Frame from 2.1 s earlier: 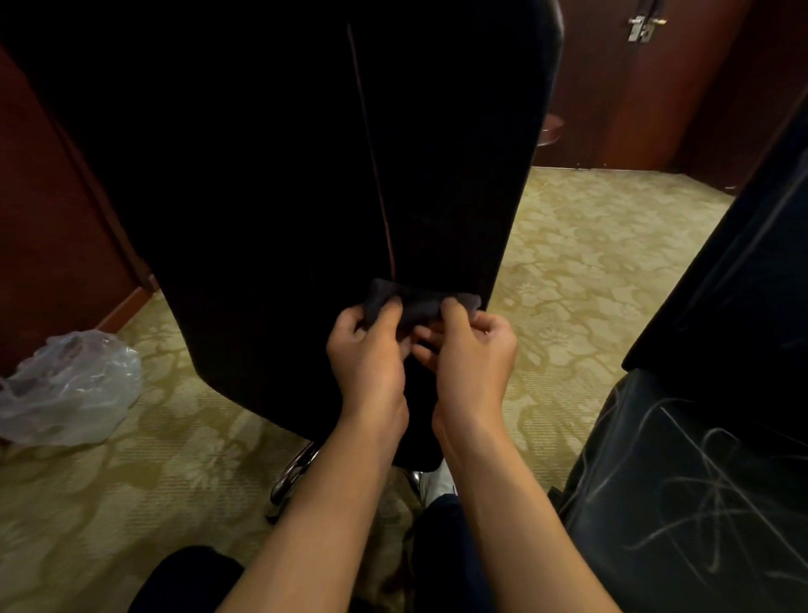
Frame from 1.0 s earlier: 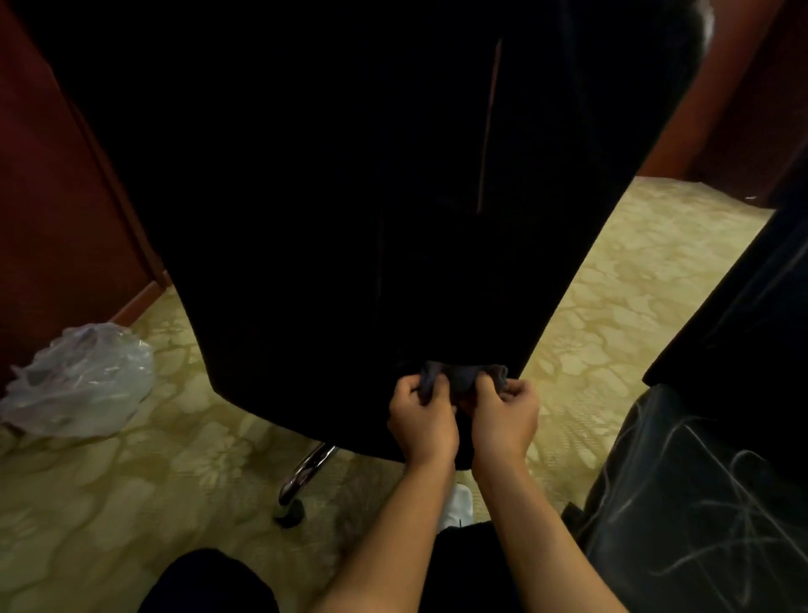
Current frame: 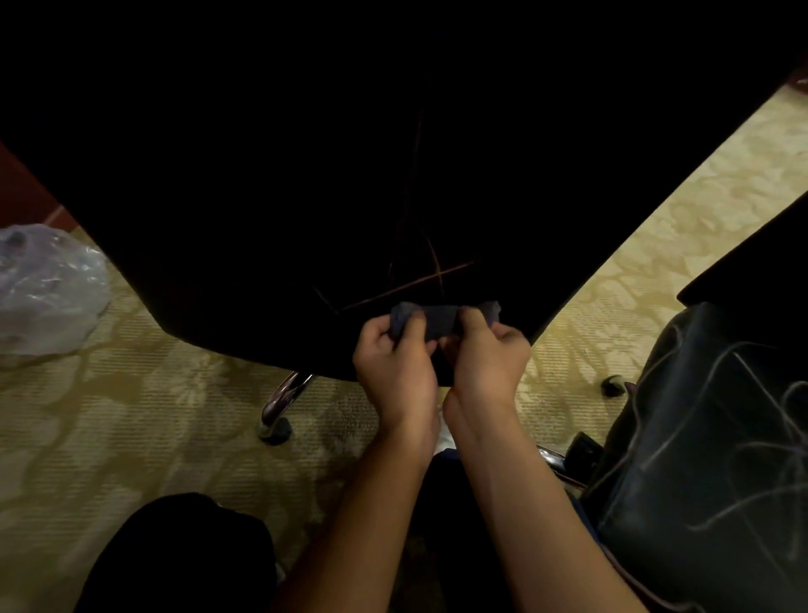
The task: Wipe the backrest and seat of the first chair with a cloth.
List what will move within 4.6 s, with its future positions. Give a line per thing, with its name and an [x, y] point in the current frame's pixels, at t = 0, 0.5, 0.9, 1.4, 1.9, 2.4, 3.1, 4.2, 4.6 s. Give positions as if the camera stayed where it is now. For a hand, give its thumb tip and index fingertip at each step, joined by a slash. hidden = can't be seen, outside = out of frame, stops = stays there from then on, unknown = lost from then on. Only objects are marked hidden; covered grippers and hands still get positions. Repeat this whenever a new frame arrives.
folded gray-blue cloth: [443, 319] [415, 376] [406, 305] [409, 333] [358, 280] [377, 335] [348, 286] [322, 172] outside
left hand: [415, 316]/[408, 313] [393, 378]/[389, 374] [372, 299]/[368, 296] [382, 334]/[376, 332] [319, 276]/[314, 273] [351, 335]/[348, 335] [314, 283]/[311, 284] [267, 155]/[266, 167] outside
right hand: [460, 315]/[472, 324] [429, 376]/[434, 379] [429, 299]/[438, 309] [430, 331]/[438, 336] [384, 278]/[394, 285] [396, 329]/[404, 335] [372, 273]/[380, 288] [369, 151]/[369, 164] outside

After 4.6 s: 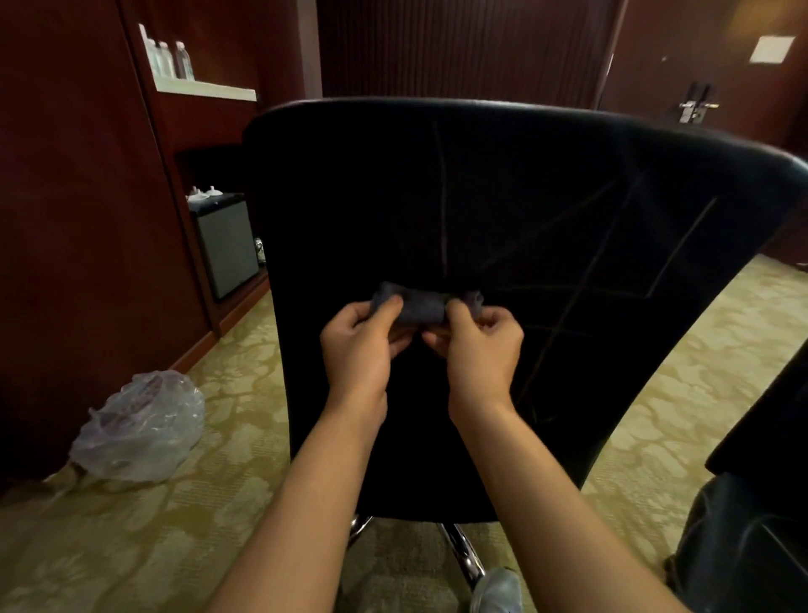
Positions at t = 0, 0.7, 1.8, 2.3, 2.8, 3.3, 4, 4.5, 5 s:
folded gray-blue cloth: [425, 306] [395, 267] [401, 106] [442, 328] [503, 239] [545, 220] [487, 224] [500, 270] [570, 175]
left hand: [396, 300]/[395, 305] [365, 262]/[364, 273] [352, 111]/[350, 114] [417, 323]/[414, 327] [471, 233]/[464, 243] [501, 219]/[498, 230] [451, 210]/[447, 225] [467, 257]/[457, 271] [520, 169]/[512, 189]
right hand: [453, 301]/[454, 312] [422, 258]/[430, 271] [446, 80]/[468, 104] [476, 318]/[484, 326] [543, 223]/[554, 235] [590, 194]/[599, 217] [522, 212]/[534, 226] [534, 255]/[550, 263] [621, 152]/[639, 173]

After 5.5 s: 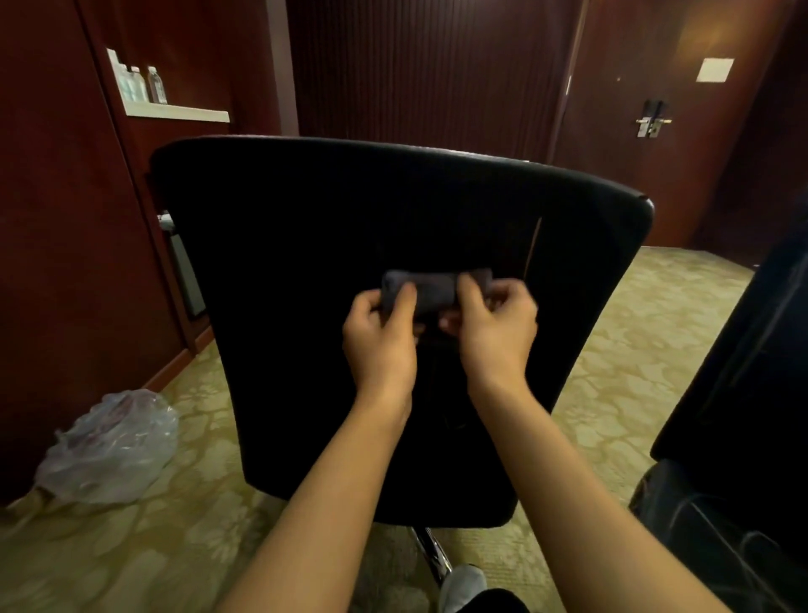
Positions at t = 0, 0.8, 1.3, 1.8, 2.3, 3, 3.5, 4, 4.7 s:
folded gray-blue cloth: [436, 289] [425, 348] [425, 381] [426, 450] [471, 381] [502, 335] [545, 226] [577, 237] [516, 345]
left hand: [406, 285]/[400, 293] [399, 347]/[395, 350] [403, 385]/[397, 386] [405, 453]/[400, 451] [447, 384]/[441, 386] [473, 328]/[472, 335] [508, 228]/[506, 241] [541, 241]/[537, 253] [500, 347]/[492, 366]
right hand: [461, 272]/[471, 292] [434, 341]/[448, 351] [443, 373]/[455, 382] [440, 446]/[446, 454] [486, 376]/[494, 387] [527, 325]/[534, 333] [572, 215]/[587, 228] [604, 225]/[618, 236] [531, 331]/[541, 342]

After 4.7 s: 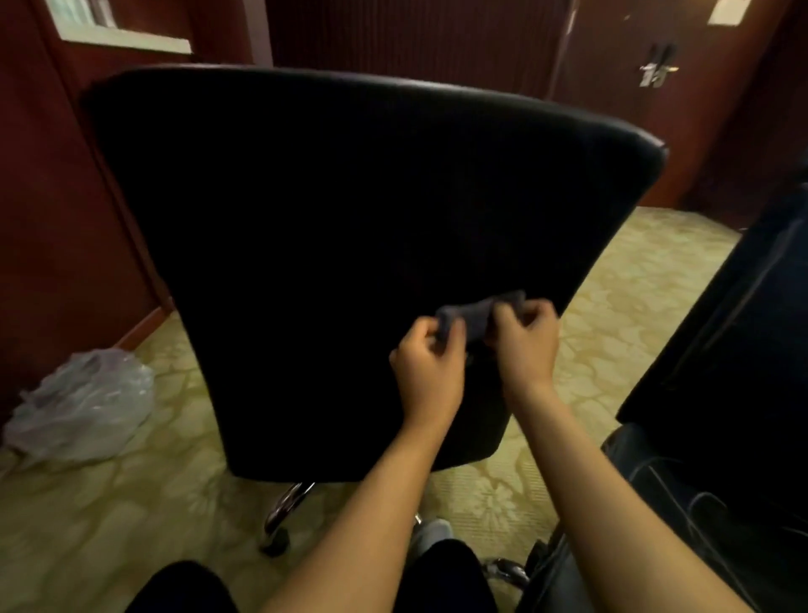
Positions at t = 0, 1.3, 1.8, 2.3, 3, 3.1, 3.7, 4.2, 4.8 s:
folded gray-blue cloth: [478, 316] [311, 359] [183, 279] [236, 310] [434, 358] [447, 377] [411, 484] [453, 444] [435, 448]
black swivel office chair: [366, 291] [366, 291] [330, 281] [373, 289] [363, 358] [365, 360] [384, 374] stops
left hand: [460, 318]/[452, 338] [290, 367]/[292, 373] [154, 280]/[155, 286] [200, 306]/[206, 305] [421, 350]/[421, 332] [429, 369]/[427, 358] [395, 484]/[396, 480] [439, 449]/[439, 455] [425, 446]/[421, 455]
right hand: [495, 301]/[505, 312] [319, 352]/[335, 352] [206, 264]/[226, 273] [261, 297]/[281, 307] [444, 356]/[452, 367] [464, 374]/[470, 382] [428, 479]/[434, 477] [459, 440]/[461, 443] [444, 442]/[451, 442]

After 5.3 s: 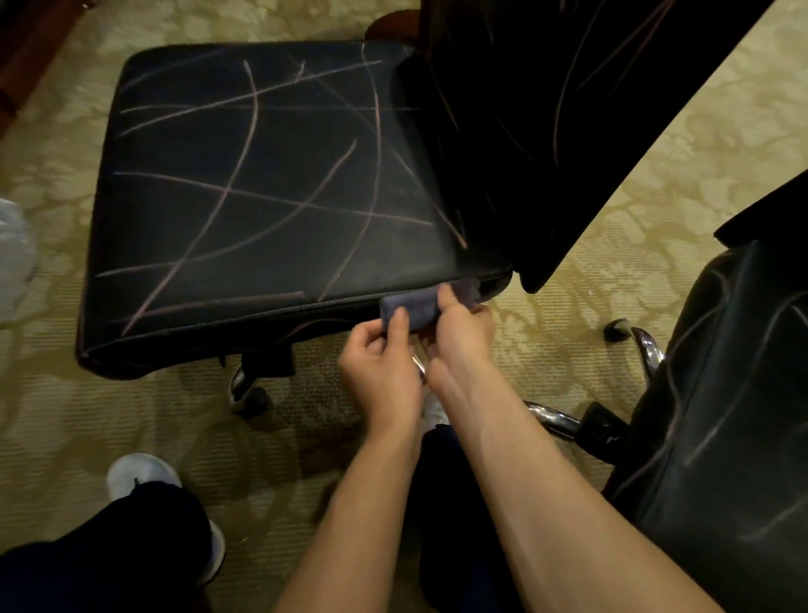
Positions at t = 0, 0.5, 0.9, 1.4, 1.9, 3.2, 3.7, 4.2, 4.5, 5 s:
folded gray-blue cloth: [424, 305] [473, 290] [367, 315] [436, 301] [375, 310] [298, 333] [378, 312] [247, 345] [341, 321] [208, 356]
left hand: [402, 314]/[401, 323] [453, 295]/[454, 308] [340, 323]/[340, 331] [415, 302]/[411, 314] [348, 308]/[345, 320] [266, 339]/[263, 348] [356, 314]/[354, 328] [203, 352]/[203, 348] [306, 327]/[306, 330] [166, 368]/[172, 368]
right hand: [433, 288]/[443, 296] [479, 277]/[486, 284] [380, 300]/[388, 306] [447, 285]/[459, 290] [385, 299]/[389, 298] [317, 320]/[325, 326] [388, 302]/[393, 306] [272, 334]/[285, 341] [357, 313]/[364, 319] [235, 343]/[249, 345]

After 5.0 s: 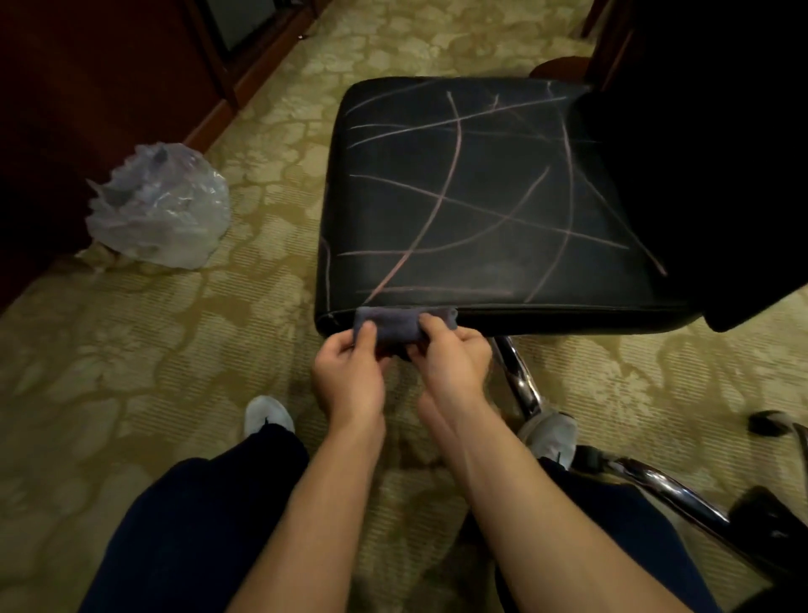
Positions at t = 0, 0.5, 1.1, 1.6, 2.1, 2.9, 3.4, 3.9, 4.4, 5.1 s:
folded gray-blue cloth: [401, 325] [484, 328] [353, 325] [434, 369] [475, 396] [523, 365] [587, 358] [661, 353] [486, 329] [523, 348]
black swivel office chair: [549, 202] [549, 202] [549, 202] [519, 195] [522, 192] [514, 198] [504, 196] stops
left hand: [369, 325]/[374, 327] [453, 328]/[451, 327] [324, 324]/[313, 311] [400, 372]/[371, 356] [447, 384]/[442, 375] [496, 358]/[491, 349] [559, 357]/[552, 352] [635, 343]/[629, 347] [458, 328]/[453, 322] [496, 348]/[492, 347]
right hand: [425, 319]/[433, 324] [499, 323]/[509, 325] [367, 323]/[368, 324] [451, 356]/[464, 364] [493, 397]/[491, 403] [541, 371]/[556, 383] [611, 359]/[617, 368] [662, 354]/[665, 364] [507, 330]/[515, 341] [547, 342]/[549, 348]

